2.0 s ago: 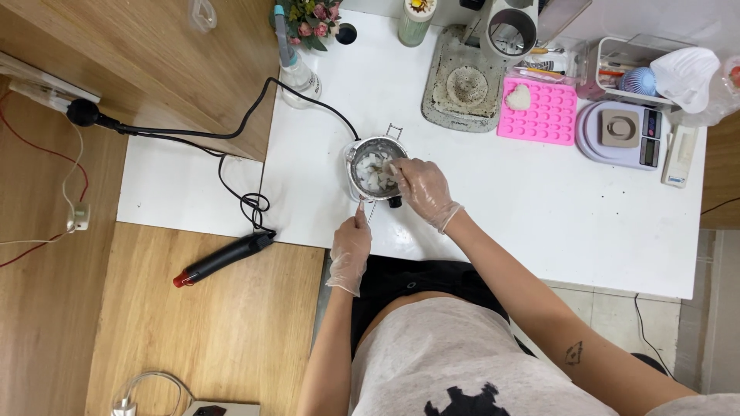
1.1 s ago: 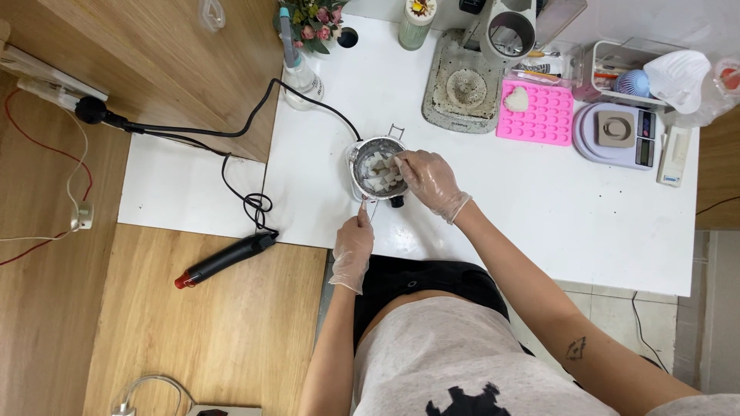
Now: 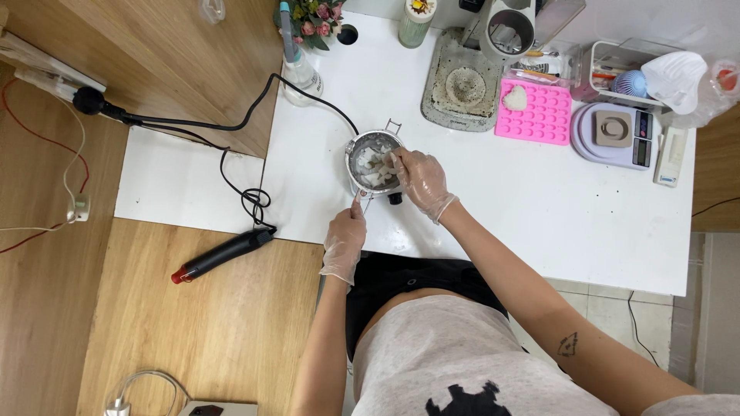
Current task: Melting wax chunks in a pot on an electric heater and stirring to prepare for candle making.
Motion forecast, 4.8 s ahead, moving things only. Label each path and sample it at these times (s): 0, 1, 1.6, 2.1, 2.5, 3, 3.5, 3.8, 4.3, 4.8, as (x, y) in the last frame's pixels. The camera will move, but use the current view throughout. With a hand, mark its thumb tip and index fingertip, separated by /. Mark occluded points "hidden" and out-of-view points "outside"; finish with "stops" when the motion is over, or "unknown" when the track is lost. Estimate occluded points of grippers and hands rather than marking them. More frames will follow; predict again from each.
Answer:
small gold stirring spoon: (386, 161) (386, 162) (387, 156) (386, 160) (403, 164) (403, 165) (403, 165) (403, 165) (399, 165) (393, 150)
right hand: (392, 156)/(390, 161) (393, 157)/(391, 161) (391, 153)/(392, 158) (395, 149)/(393, 157) (419, 156)/(423, 154) (404, 197)/(403, 202) (406, 197)/(392, 205) (408, 196)/(394, 205) (423, 153)/(414, 157) (403, 146)/(398, 141)

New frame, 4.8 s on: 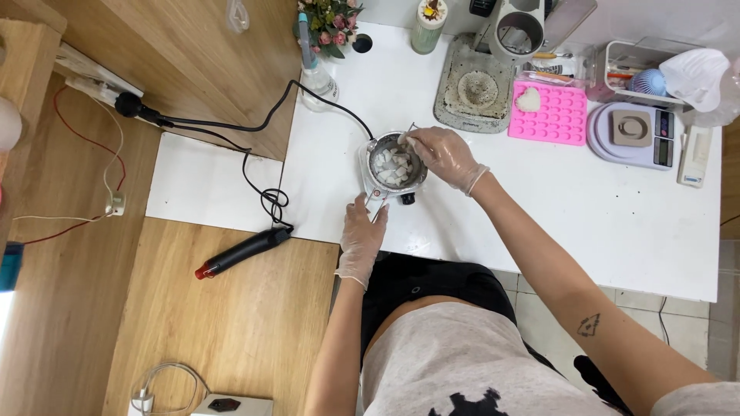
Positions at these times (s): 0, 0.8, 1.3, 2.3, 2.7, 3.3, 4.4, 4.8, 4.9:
small gold stirring spoon: (404, 148) (420, 154) (414, 152) (406, 159) (410, 152) (412, 157) (419, 152) (420, 148) (414, 154)
right hand: (413, 144)/(408, 140) (435, 136)/(429, 146) (442, 132)/(430, 142) (423, 146)/(417, 152) (423, 153)/(419, 150) (422, 155)/(418, 156) (437, 151)/(429, 148) (438, 151)/(429, 145) (432, 157)/(424, 150)

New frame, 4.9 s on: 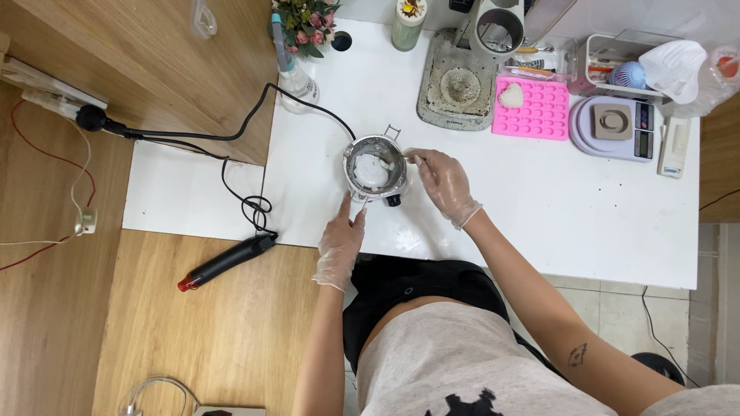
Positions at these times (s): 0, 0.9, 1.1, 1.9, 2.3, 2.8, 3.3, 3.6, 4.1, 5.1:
small gold stirring spoon: (400, 156) (399, 157) (385, 162) (387, 169) (383, 153) (378, 155) (379, 158) (378, 158) (376, 162) (385, 166)
right hand: (418, 159)/(410, 153) (407, 148)/(404, 154) (398, 164)/(393, 162) (392, 167)/(389, 165) (395, 162)/(387, 153) (388, 160)/(385, 153) (388, 156)/(384, 155) (390, 158)/(385, 155) (390, 169)/(379, 160) (396, 163)/(391, 158)

